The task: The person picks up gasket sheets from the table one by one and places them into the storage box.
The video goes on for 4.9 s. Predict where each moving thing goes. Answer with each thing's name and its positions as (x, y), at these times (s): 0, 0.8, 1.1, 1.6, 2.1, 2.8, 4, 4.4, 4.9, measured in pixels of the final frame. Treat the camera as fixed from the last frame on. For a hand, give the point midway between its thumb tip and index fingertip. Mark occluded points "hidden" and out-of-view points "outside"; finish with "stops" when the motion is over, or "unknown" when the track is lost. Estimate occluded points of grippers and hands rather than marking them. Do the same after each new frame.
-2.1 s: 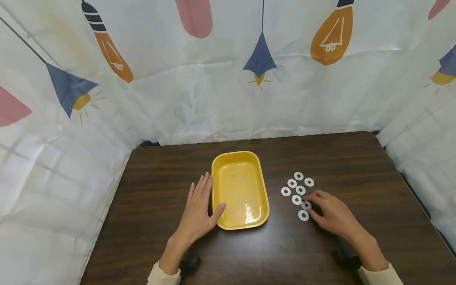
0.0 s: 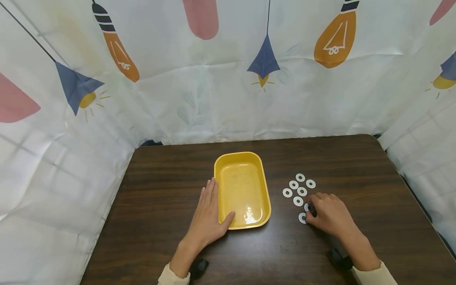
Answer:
silver ring gasket: (308, 207) (299, 202) (292, 196) (276, 188) (266, 185) (256, 181) (246, 187) stops
right hand: (305, 211) (294, 204) (285, 199) (270, 192) (258, 190) (249, 186) (253, 182) (270, 190) (289, 208)

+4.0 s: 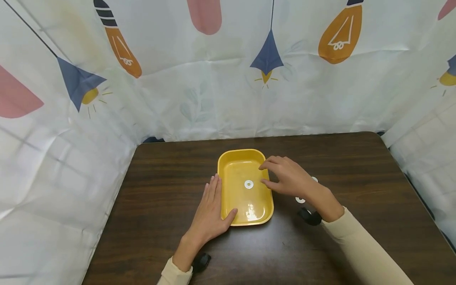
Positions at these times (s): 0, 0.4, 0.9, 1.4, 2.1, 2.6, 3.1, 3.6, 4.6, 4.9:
silver ring gasket: (306, 215) (306, 215) (306, 215) (306, 215) (307, 214) (307, 214) (306, 213) (305, 212) (285, 192) (279, 188)
right hand: (255, 179) (272, 187) (291, 206) (298, 216) (304, 219) (305, 220) (305, 219) (301, 215) (281, 196) (274, 191)

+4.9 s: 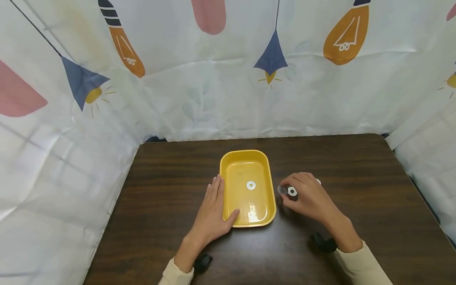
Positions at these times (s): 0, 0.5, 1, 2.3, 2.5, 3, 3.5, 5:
silver ring gasket: (281, 190) (273, 184) (265, 177) (246, 173) stops
right hand: (277, 193) (267, 187) (258, 182) (248, 169) (257, 171) (281, 183) (292, 196) (299, 207)

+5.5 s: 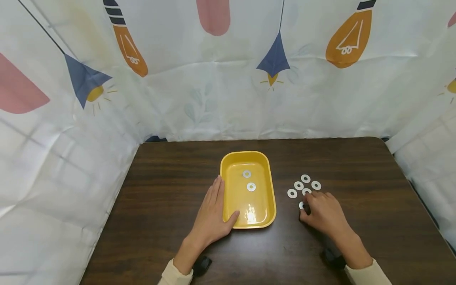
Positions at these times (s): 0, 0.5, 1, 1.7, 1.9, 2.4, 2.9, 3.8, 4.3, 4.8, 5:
silver ring gasket: (303, 205) (302, 206) (299, 207) (297, 202) (297, 201) (293, 192) (288, 188) (270, 175) (264, 172) stops
right hand: (300, 210) (299, 211) (295, 210) (292, 205) (292, 204) (289, 196) (284, 191) (265, 178) (258, 176) stops

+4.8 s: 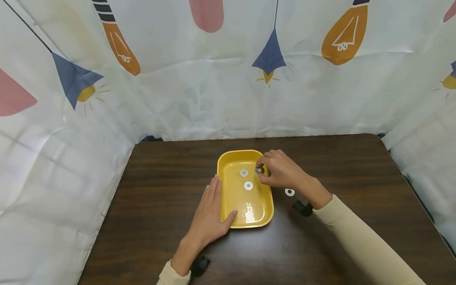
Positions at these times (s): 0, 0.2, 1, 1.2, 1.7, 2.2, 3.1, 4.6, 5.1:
silver ring gasket: (259, 170) (258, 171) (252, 180) stops
right hand: (254, 174) (251, 174) (257, 173) (264, 175) (279, 188) (279, 198) (286, 201) (287, 201) (284, 200)

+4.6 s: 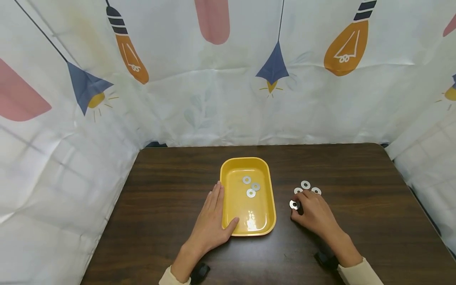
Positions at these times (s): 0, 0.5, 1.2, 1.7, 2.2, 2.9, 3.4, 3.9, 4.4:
silver ring gasket: (294, 205) (291, 203) (287, 198) (282, 193) (272, 188) (264, 188) (263, 190) (262, 190) (259, 195)
right hand: (290, 208) (286, 206) (282, 201) (277, 196) (267, 192) (258, 191) (256, 193) (255, 193) (261, 190)

